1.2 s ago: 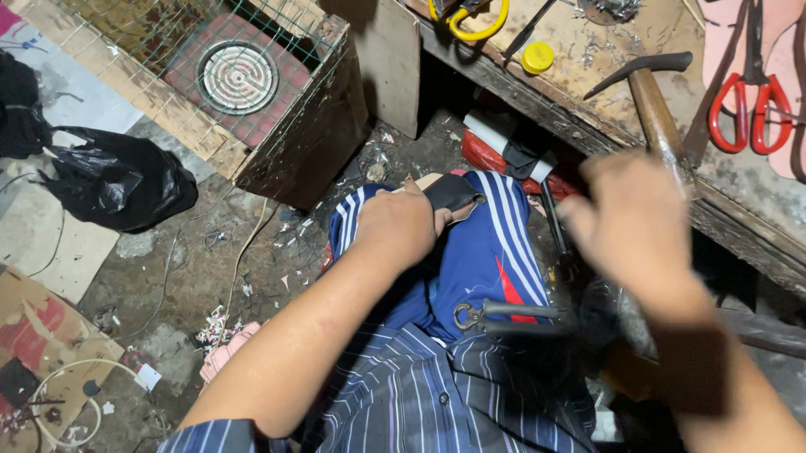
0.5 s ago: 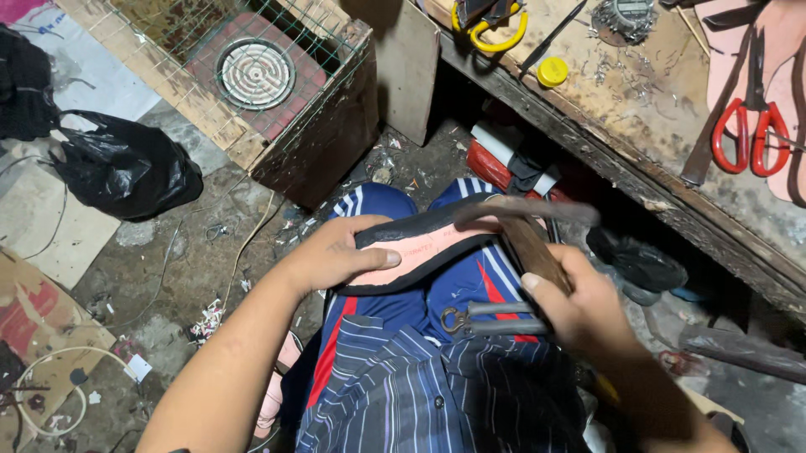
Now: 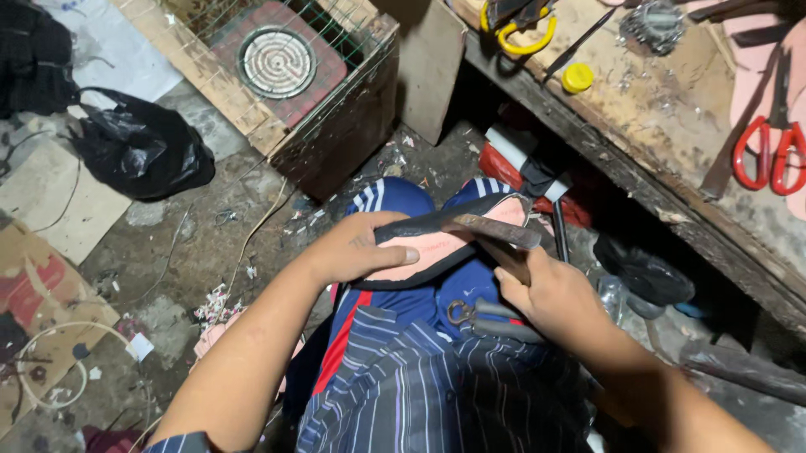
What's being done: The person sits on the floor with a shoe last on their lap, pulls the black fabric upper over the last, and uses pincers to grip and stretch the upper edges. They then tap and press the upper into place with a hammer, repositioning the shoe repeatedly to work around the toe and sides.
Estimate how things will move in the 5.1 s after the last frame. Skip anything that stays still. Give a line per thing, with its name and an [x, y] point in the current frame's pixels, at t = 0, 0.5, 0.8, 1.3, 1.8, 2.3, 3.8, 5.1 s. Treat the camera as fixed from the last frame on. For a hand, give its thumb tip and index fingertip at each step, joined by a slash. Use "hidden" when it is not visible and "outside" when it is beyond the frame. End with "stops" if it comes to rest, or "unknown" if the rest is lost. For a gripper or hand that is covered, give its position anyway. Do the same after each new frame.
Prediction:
shoe last with black fabric upper: [435, 244] [435, 238] [438, 238] [457, 231] [436, 237] [449, 223] [452, 224] [443, 208]
wooden-handled hammer: [502, 245] [590, 254] [556, 248] [441, 260] [527, 247] [469, 243] [498, 268] [669, 153]
left hand: [411, 259]/[421, 239] [414, 265]/[421, 237] [415, 265]/[423, 238] [416, 275]/[411, 241] [411, 267]/[413, 244] [409, 265]/[406, 228] [413, 277]/[395, 221] [402, 265]/[390, 211]
right hand: [504, 281]/[527, 256] [512, 264]/[524, 254] [508, 259]/[525, 231] [463, 292]/[484, 272] [520, 284]/[526, 243] [483, 279]/[504, 261] [489, 314]/[478, 273] [645, 195]/[671, 150]

